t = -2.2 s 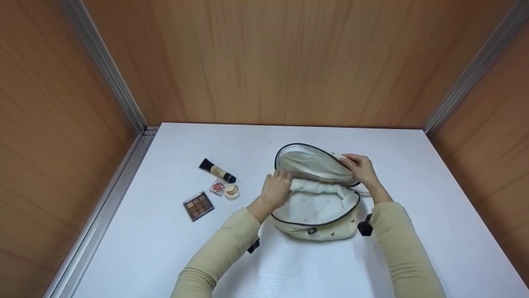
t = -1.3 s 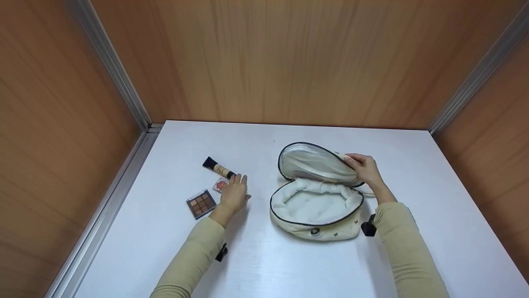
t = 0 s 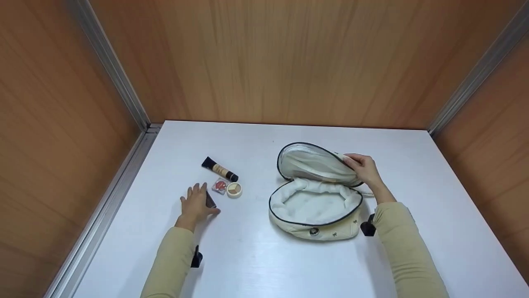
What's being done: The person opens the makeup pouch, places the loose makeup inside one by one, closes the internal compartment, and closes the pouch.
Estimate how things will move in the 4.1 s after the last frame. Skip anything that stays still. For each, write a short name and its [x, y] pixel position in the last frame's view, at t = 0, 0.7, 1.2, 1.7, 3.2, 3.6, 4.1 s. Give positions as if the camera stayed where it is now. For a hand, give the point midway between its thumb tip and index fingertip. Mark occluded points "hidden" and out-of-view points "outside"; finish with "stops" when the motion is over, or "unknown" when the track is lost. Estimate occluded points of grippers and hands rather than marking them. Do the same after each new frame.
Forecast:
brown eyeshadow palette: [205, 203] [204, 201] [204, 201] [203, 200] [237, 195] [252, 195] [269, 193]
left hand: [209, 197] [203, 199] [203, 199] [202, 199] [237, 194] [252, 194] [269, 193]

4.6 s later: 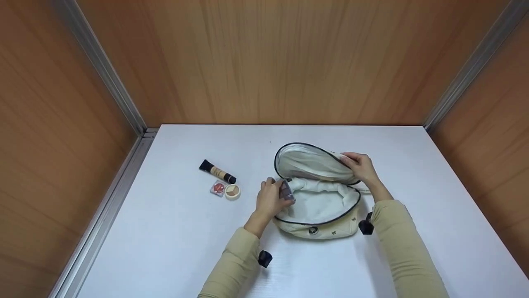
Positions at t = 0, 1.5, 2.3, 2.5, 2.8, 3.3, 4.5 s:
brown eyeshadow palette: [284, 192] [307, 202] [305, 203] [305, 204] [305, 204] [304, 205] [300, 205]
left hand: [285, 191] [309, 204] [304, 209] [304, 209] [303, 209] [301, 203] [279, 184]

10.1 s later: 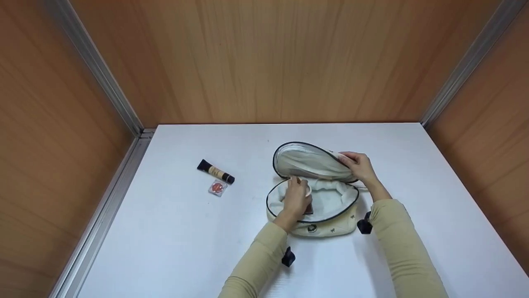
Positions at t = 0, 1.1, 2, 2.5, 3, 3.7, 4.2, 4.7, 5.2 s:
round cream concealer pot: [306, 190] [322, 199] stops
left hand: [305, 191] [321, 200] [322, 202] [318, 199] [307, 197] [284, 190] [259, 189] [242, 186] [227, 184]

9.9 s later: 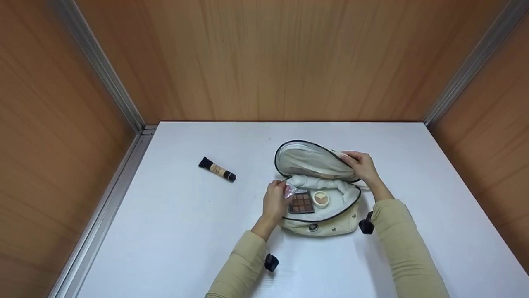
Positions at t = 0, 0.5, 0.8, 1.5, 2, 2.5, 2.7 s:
clear square pink blush compact: [288, 191] [300, 197] stops
left hand: [286, 189] [296, 199] [299, 203] [300, 204] [300, 201] [294, 193] [288, 190]

